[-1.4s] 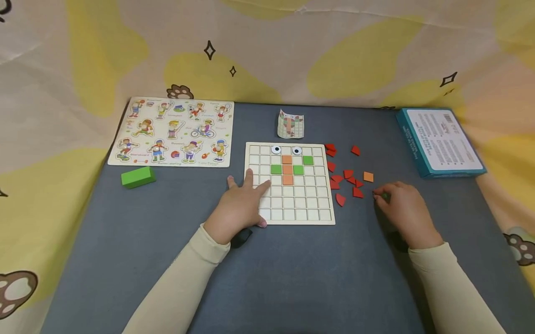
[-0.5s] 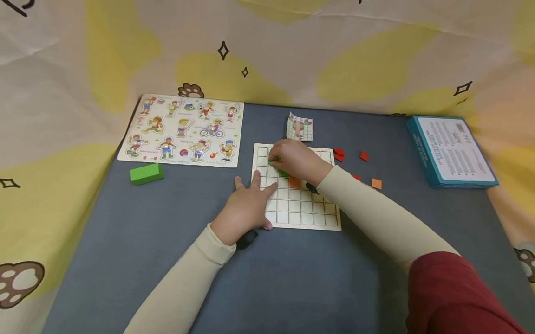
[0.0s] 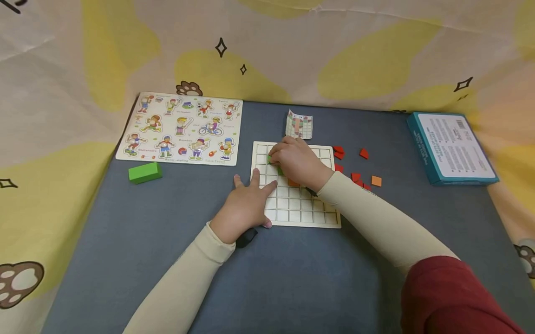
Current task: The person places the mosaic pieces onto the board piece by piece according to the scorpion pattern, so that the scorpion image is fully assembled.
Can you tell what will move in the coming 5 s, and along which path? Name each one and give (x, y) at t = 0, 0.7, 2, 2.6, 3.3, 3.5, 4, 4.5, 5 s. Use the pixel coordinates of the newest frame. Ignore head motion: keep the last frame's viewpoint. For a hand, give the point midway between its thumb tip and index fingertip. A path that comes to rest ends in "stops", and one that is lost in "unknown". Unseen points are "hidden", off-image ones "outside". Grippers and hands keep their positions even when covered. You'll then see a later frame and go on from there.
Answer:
orange square tile: (376, 181) hidden (306, 192) (294, 192) stops
red quarter-circle tile: (364, 153) (364, 153) (364, 153) (364, 153) (364, 153) (364, 153) (360, 160) (354, 167) (341, 162)
right hand: (270, 163) (318, 153) (305, 197) (294, 197) (330, 170) (359, 156) (361, 163) (354, 172) (339, 167)

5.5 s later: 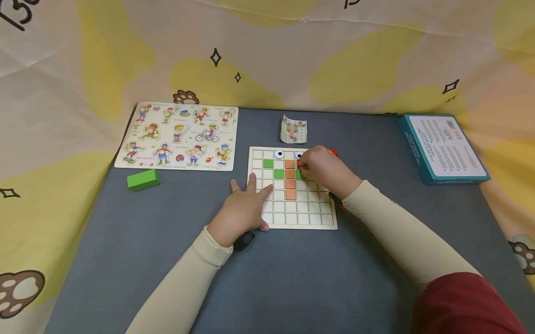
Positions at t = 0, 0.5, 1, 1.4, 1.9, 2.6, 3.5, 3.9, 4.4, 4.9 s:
red quarter-circle tile: (334, 151) (334, 151) (334, 151) (334, 151) (334, 151) (335, 153) (333, 155) (290, 176) (277, 182) (279, 182)
right hand: (299, 170) (302, 164) (325, 162) (309, 171) (336, 150) (335, 157) (330, 160) (289, 181) (275, 187) (278, 187)

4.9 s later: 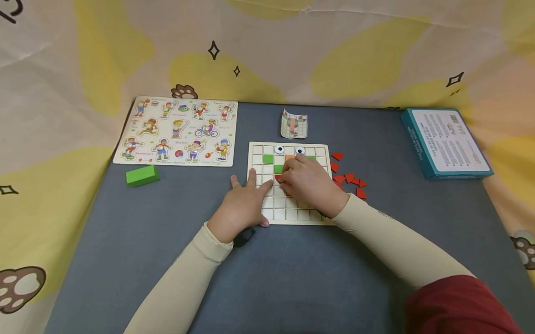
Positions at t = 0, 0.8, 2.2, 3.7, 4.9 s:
red quarter-circle tile: (338, 156) (338, 155) (326, 151) (311, 151) (311, 151)
red quarter-circle tile: (334, 167) (334, 167) (334, 167) (334, 165) (257, 155)
right hand: (278, 183) (335, 160) (326, 154) (335, 171) (256, 160)

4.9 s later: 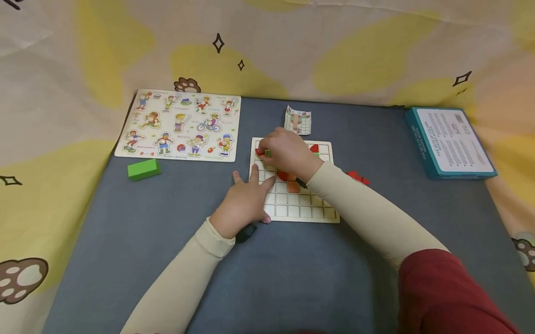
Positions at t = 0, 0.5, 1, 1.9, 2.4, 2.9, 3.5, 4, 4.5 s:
red quarter-circle tile: (341, 176) (341, 176) (341, 176) (341, 176) (342, 173) (341, 173) (315, 156) (269, 145) (270, 145)
right hand: (260, 156) (258, 157) (269, 153) (342, 182) (343, 180) (340, 180) (312, 162) (264, 148) (269, 150)

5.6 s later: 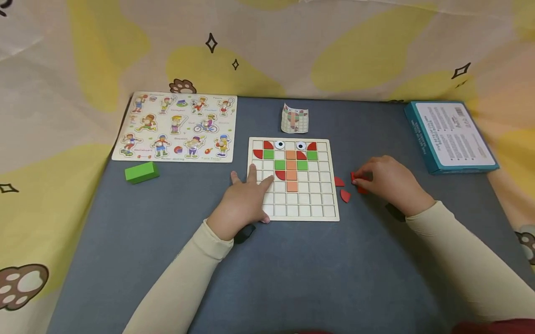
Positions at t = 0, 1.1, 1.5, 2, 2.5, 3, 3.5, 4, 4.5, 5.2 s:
red quarter-circle tile: (354, 175) (303, 175) stops
red quarter-circle tile: (339, 183) hidden hidden hidden (339, 182) (343, 177) (343, 175) (342, 177) (342, 177) (278, 156)
right hand: (352, 181) (298, 180) (301, 179) (316, 166) (341, 185) (343, 184) (340, 183) (340, 180) (342, 178) (276, 156)

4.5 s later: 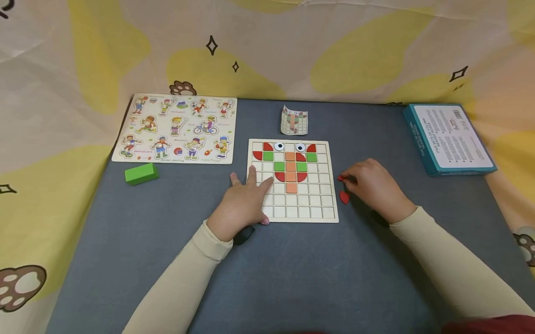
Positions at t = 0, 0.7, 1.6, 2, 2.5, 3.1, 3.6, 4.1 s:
red quarter-circle tile: (341, 178) (278, 158) stops
red quarter-circle tile: (344, 198) (344, 198) (344, 198) (344, 197) (343, 195) (296, 202) stops
right hand: (341, 179) (276, 158) (321, 161) (339, 199) (343, 198) (295, 206) (292, 205) (338, 185)

